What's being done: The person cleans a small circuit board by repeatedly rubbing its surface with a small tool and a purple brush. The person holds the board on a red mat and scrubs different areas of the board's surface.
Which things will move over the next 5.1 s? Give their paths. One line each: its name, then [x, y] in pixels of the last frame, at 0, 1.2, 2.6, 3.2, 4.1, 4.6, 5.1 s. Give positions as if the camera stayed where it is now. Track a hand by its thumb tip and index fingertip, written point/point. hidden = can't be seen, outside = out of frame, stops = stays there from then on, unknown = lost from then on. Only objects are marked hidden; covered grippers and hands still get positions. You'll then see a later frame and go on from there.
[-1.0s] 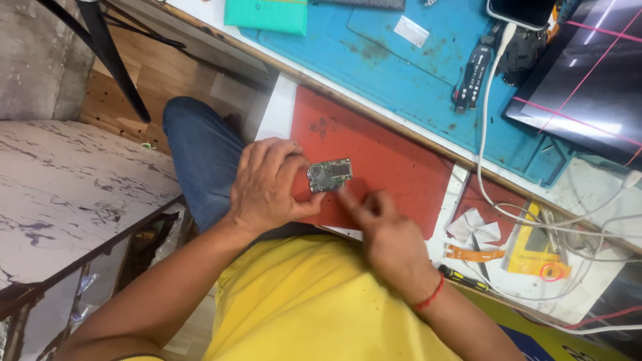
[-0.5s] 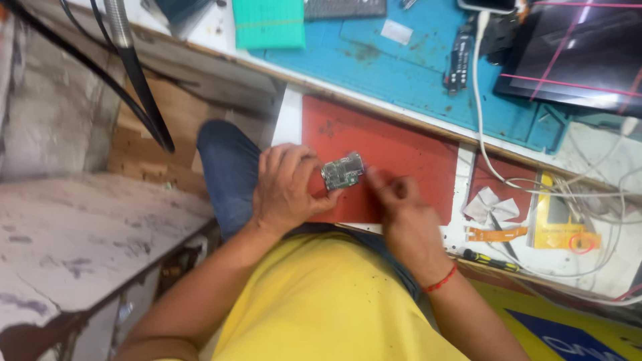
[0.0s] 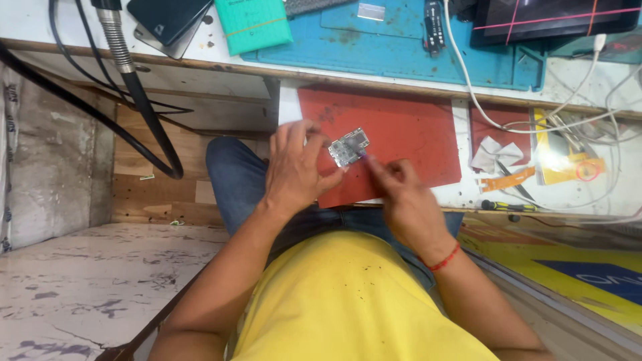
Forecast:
small circuit board: [348, 147] [353, 144] [352, 152] [351, 147] [354, 135] [357, 132] [355, 147]
small purple brush: [367, 159] [374, 159] [367, 161] [375, 149] [377, 137] [358, 148] [356, 164]
left hand: [342, 169]/[326, 141] [341, 169]/[326, 142] [341, 172]/[327, 142] [341, 167]/[335, 137] [343, 159]/[335, 133] [342, 160]/[336, 129] [345, 167]/[334, 137]
right hand: [387, 192]/[369, 158] [393, 186]/[373, 157] [391, 183]/[370, 152] [392, 181]/[367, 145] [397, 177]/[375, 139] [392, 176]/[367, 143] [391, 180]/[361, 152]

